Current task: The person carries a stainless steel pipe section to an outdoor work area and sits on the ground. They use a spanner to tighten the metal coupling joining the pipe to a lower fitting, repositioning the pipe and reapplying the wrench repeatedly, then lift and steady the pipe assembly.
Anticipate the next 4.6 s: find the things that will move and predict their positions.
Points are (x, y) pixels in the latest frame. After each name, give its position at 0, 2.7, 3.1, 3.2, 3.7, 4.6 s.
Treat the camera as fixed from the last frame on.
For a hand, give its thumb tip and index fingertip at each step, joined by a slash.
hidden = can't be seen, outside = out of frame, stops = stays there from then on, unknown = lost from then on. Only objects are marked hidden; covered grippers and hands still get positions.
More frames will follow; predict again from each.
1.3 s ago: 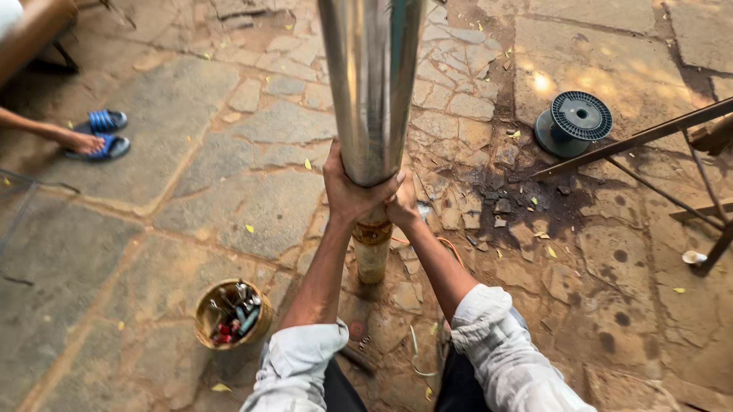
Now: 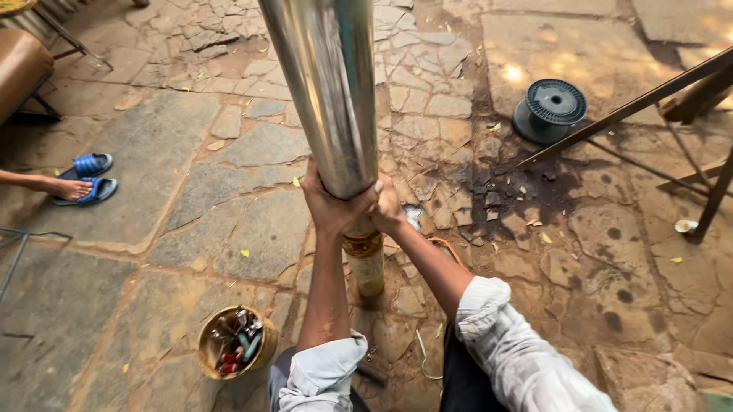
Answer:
long steel pipe assembly with rusty coupling: (346, 166) (394, 200) (377, 211) (381, 210) (376, 202) (373, 179)
left hand: (377, 183)/(341, 149) (413, 233)/(368, 189) (400, 240)/(352, 203) (402, 239)/(353, 202) (381, 196)/(340, 150) (403, 188)/(363, 170)

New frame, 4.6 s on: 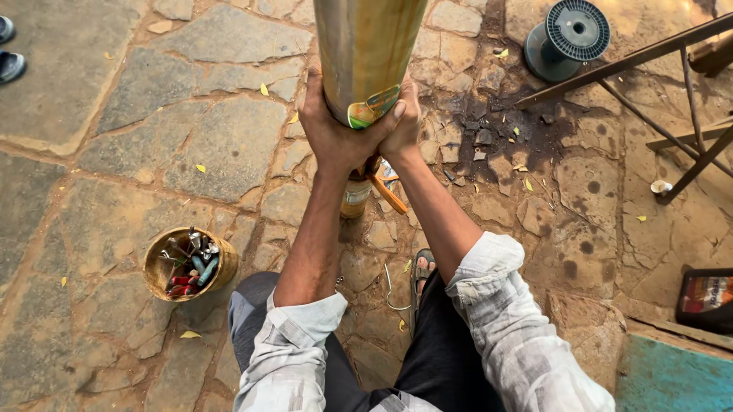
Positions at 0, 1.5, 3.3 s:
long steel pipe assembly with rusty coupling: (362, 92) (381, 85) (365, 157)
left hand: (399, 108)/(351, 76) (414, 106)/(355, 42) (78, 212)/(91, 210)
right hand: (402, 72)/(380, 57) (352, 132)/(365, 99) (341, 104)/(350, 97)

